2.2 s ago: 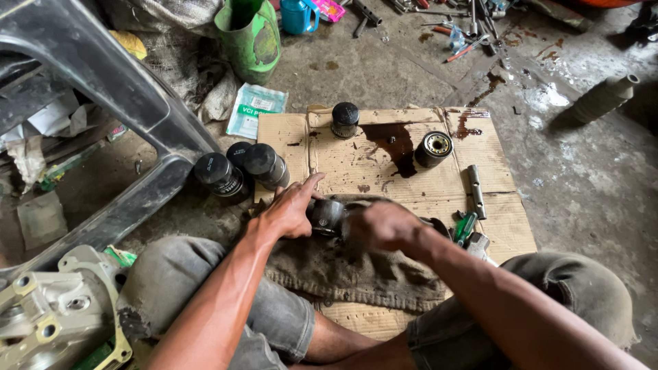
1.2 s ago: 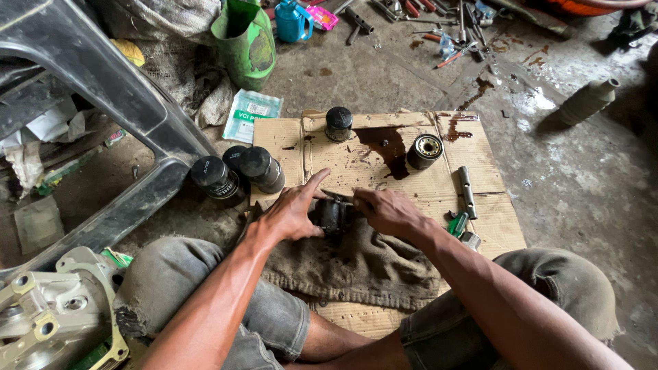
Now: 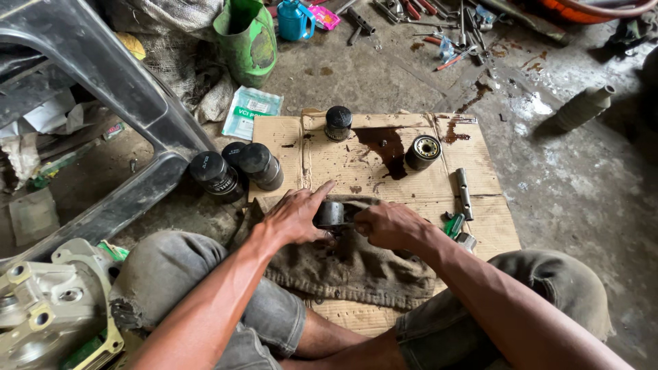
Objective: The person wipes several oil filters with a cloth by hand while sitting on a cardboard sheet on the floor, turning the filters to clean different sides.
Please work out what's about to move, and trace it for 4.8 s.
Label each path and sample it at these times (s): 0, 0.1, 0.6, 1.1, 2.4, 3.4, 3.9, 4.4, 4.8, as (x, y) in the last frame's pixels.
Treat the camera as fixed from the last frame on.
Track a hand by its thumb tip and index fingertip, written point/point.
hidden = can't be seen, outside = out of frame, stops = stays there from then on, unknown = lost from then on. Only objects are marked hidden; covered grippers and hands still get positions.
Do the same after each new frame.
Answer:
thin metal scraper blade: (352, 224) (347, 230) (358, 215) (357, 216) (349, 210) (374, 196) (382, 226) (405, 228) (392, 239)
left hand: (330, 240)/(329, 178) (326, 242)/(328, 180) (348, 236)/(335, 163) (342, 226)/(345, 163) (338, 211)/(338, 147) (336, 212)/(322, 149) (333, 229)/(326, 177) (331, 234)/(324, 183) (330, 232)/(321, 180)
right hand: (370, 226)/(371, 232) (368, 230)/(366, 231) (371, 219)/(374, 231) (374, 219)/(365, 233) (365, 219)/(360, 231) (391, 202)/(392, 215) (396, 237)/(388, 222) (419, 221)/(405, 223) (398, 239)/(404, 237)

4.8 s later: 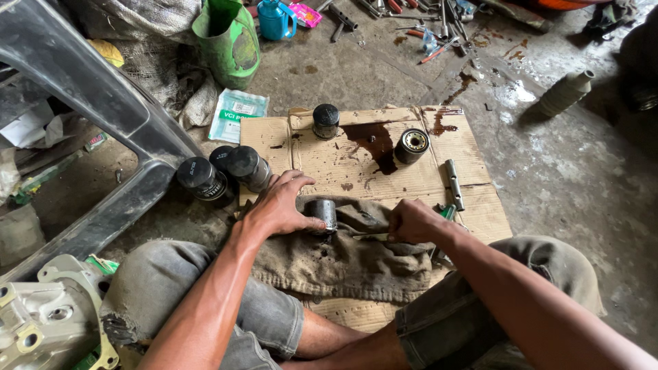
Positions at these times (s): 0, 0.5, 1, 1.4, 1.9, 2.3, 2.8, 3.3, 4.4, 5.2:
thin metal scraper blade: (383, 235) (398, 210) (391, 221) (394, 233) (341, 213) (336, 210) (336, 211) (333, 212) (350, 180) (340, 210)
left hand: (321, 232)/(310, 181) (321, 230)/(311, 185) (319, 230)/(310, 187) (317, 239)/(311, 187) (317, 242)/(319, 198) (306, 234)/(310, 199) (302, 240)/(305, 202) (301, 237)/(302, 208) (328, 224)/(317, 175) (315, 235)/(325, 172)
right hand: (389, 234)/(396, 233) (411, 200)/(409, 204) (408, 231)/(391, 230) (408, 225)/(405, 229) (353, 217)/(351, 217) (345, 211)/(345, 219) (347, 216)/(352, 221) (351, 213)/(350, 222) (371, 183)/(367, 188) (357, 214)/(348, 217)

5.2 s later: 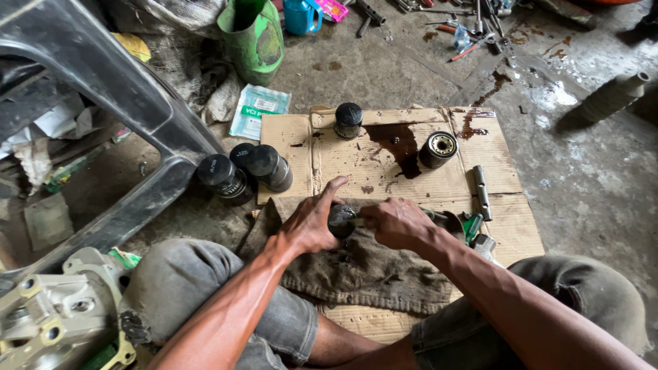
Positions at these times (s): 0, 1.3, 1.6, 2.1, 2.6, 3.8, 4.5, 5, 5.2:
thin metal scraper blade: (356, 215) (364, 198) (358, 221) (358, 220) (358, 207) (360, 205) (373, 215) (366, 215) (366, 207)
left hand: (328, 239)/(342, 176) (345, 229)/(322, 167) (341, 237)/(329, 176) (346, 237)/(336, 177) (349, 238)/(340, 174) (349, 237)/(347, 179) (344, 236)/(344, 183) stops
right hand: (373, 220)/(363, 222) (376, 202)/(385, 219) (369, 221)/(372, 231) (368, 223)/(383, 234) (366, 210)/(383, 219) (371, 212)/(395, 222) (372, 222)/(400, 224) (376, 220)/(397, 230) (378, 211)/(393, 224)

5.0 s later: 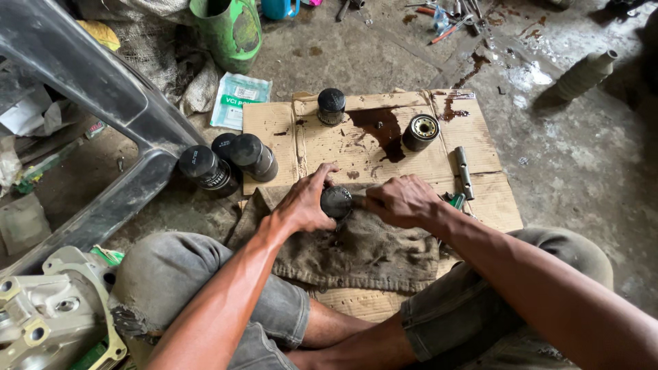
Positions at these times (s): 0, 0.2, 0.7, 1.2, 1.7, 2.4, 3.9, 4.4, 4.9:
right hand: (365, 201)/(386, 210) (367, 193)/(382, 205) (368, 194)/(379, 203) (367, 196)/(379, 208) (366, 203)/(380, 213) (365, 212)/(378, 223) (365, 202)/(379, 211) (360, 210)/(376, 219) (364, 203)/(375, 211)

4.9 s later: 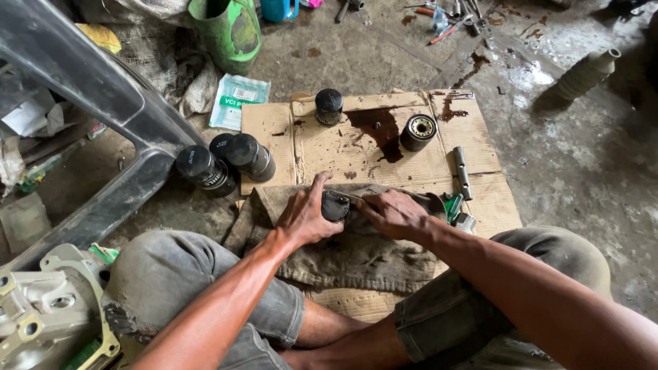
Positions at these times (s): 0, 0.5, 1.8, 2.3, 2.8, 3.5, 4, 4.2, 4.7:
thin metal scraper blade: (347, 196) (342, 215) (348, 201) (343, 213) (352, 199) (350, 197) (350, 200) (348, 196) (343, 214)
left hand: (337, 223)/(327, 174) (335, 223)/(324, 174) (337, 224)/(329, 173) (335, 225)/(329, 175) (334, 232)/(339, 167) (330, 231)/(332, 172) (331, 224)/(327, 171) (336, 231)/(335, 169) (331, 223)/(331, 168)
right hand: (359, 205)/(370, 214) (355, 223)/(363, 226) (357, 209)/(369, 217) (353, 219)/(363, 223) (365, 203)/(375, 210) (363, 201)/(368, 204) (358, 211)/(368, 214) (358, 201)/(368, 204) (358, 218)/(366, 220)

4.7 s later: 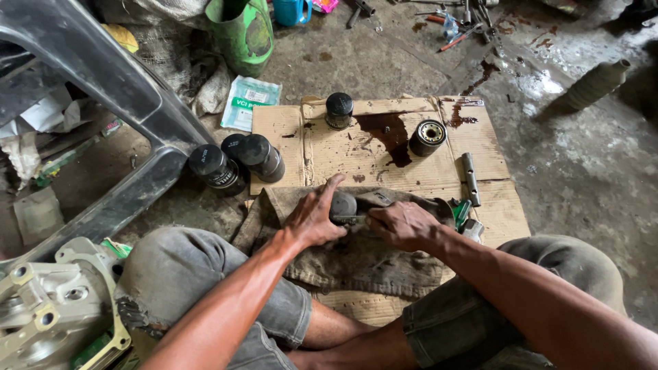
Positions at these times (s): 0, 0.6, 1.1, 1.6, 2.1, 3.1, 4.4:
thin metal scraper blade: (353, 217) (359, 194) (354, 225) (358, 204) (362, 202) stops
right hand: (367, 222)/(375, 223) (371, 201)/(381, 203) (371, 240)/(384, 232) (383, 215)/(384, 208) (385, 207)/(378, 204) (387, 205)/(371, 203) (383, 213)/(360, 207)

